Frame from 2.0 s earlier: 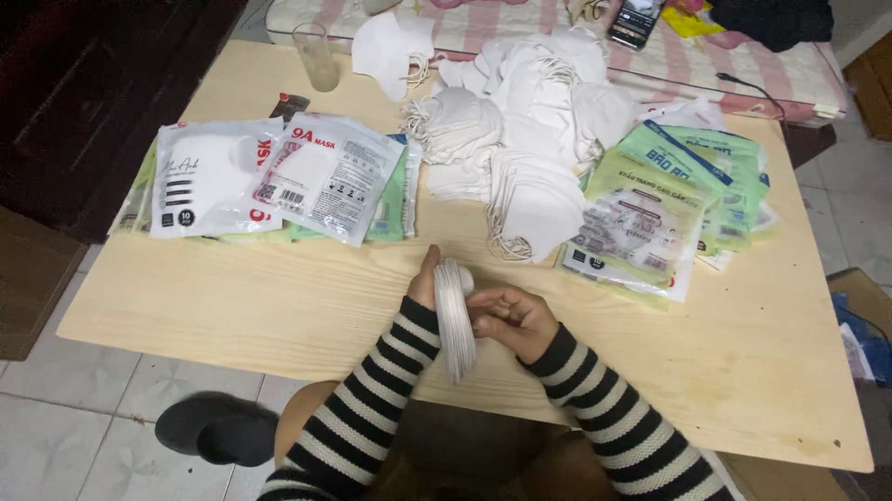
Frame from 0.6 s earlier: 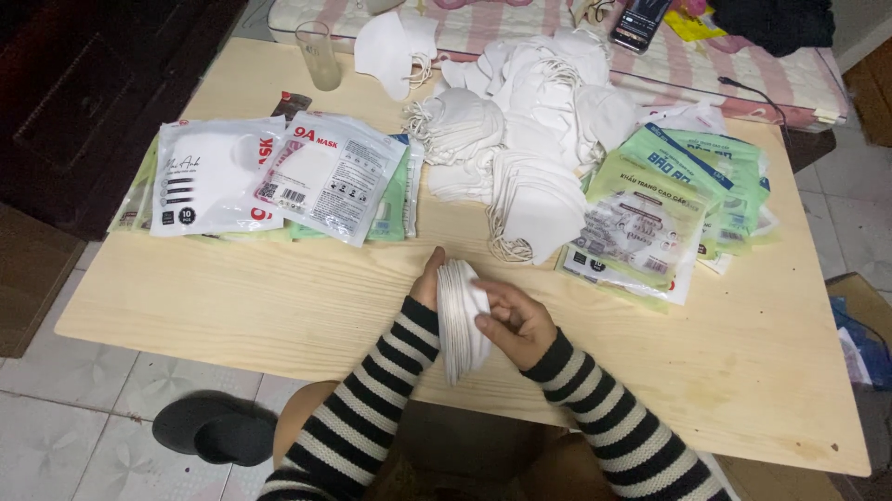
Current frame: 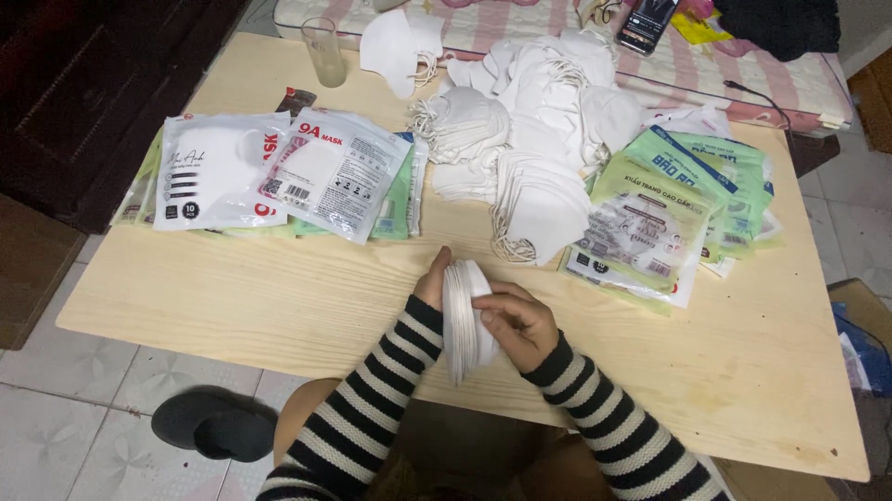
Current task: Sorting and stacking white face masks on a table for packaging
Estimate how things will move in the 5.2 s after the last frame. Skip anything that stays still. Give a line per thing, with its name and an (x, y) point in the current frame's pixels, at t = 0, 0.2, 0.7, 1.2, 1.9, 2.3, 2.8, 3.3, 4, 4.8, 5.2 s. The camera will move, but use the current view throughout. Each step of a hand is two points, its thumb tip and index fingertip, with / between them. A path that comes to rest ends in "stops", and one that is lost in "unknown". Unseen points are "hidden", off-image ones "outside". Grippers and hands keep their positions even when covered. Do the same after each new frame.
right hand: (487, 313)/(474, 303) (477, 322)/(475, 303) (489, 309)/(473, 298) (480, 321)/(478, 291) (487, 313)/(482, 294) (485, 311)/(478, 290) (489, 306)/(485, 278) (477, 319)/(477, 288) (472, 327)/(474, 292) (471, 326)/(475, 288) (482, 311)/(473, 288)

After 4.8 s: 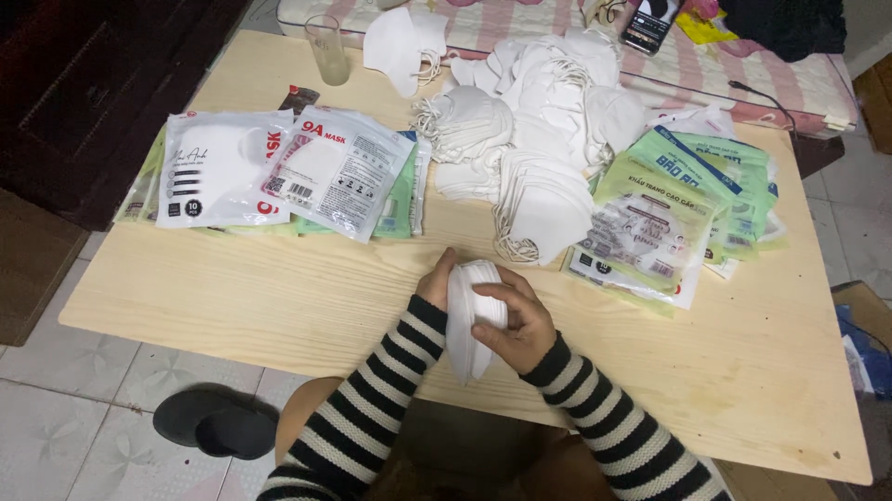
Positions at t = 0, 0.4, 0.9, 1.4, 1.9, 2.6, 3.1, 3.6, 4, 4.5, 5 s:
stack of white face masks: (472, 317) (472, 317) (472, 316) (472, 314) (473, 313) (473, 314) (473, 313) (539, 242) (500, 268) (486, 272) (436, 247)
left hand: (453, 249)/(452, 268) (451, 247)/(453, 267) (452, 245)/(451, 267) (452, 246)/(450, 269) (454, 247)/(448, 270) (457, 247)/(446, 261) (459, 250)/(445, 255) (458, 247)/(439, 242) (513, 287)/(502, 283) (471, 281)/(467, 266) (460, 266)/(436, 256)
right hand: (474, 326)/(479, 288) (485, 311)/(477, 288) (475, 324)/(478, 288) (487, 320)/(482, 282) (483, 326)/(481, 277) (488, 331)/(484, 282) (488, 327)/(483, 281) (549, 262)/(568, 231) (523, 278)/(547, 255) (501, 298)/(515, 261) (507, 310)/(523, 271)

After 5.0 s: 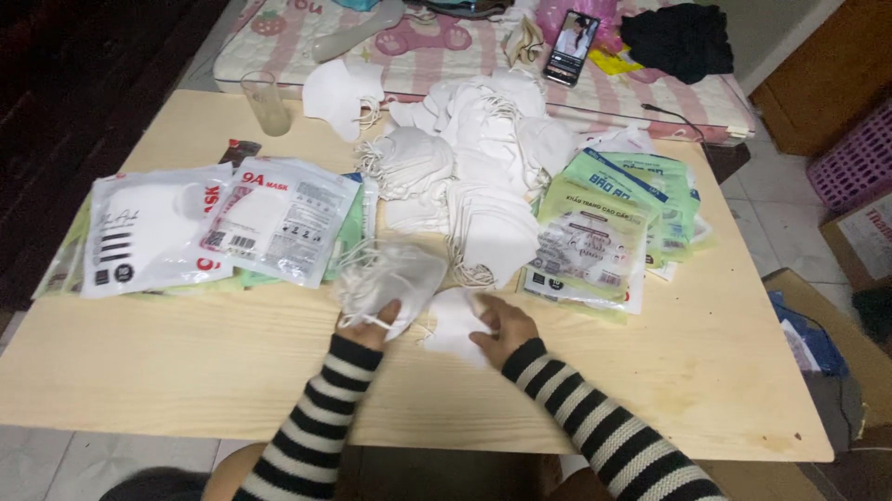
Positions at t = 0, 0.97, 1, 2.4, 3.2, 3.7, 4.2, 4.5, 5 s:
stack of white face masks: (390, 283) (386, 296) (386, 296) (381, 297) (342, 315) (288, 372) (438, 350) (508, 377) (532, 329)
small bunch of white masks: (457, 324) (495, 250) stops
yellow-green mask packaging bag: (591, 245) (591, 245) (591, 245) (591, 245) (642, 260) (453, 344) (399, 342) (399, 342) (402, 321)
left hand: (416, 299)/(393, 292) (396, 314)/(394, 331) (396, 314)/(395, 331) (390, 315)/(378, 317) (357, 328)/(355, 336) (310, 380)/(323, 402) (432, 374)/(431, 380) (509, 384)/(503, 374) (450, 345)/(438, 324)
right hand: (470, 338)/(481, 296) (593, 253)/(612, 229) (600, 258)/(622, 234) (584, 241)/(614, 186) (678, 252)/(687, 250) (498, 331)/(508, 333) (517, 327)/(506, 320) (508, 381)/(497, 361) (538, 326)/(537, 303)

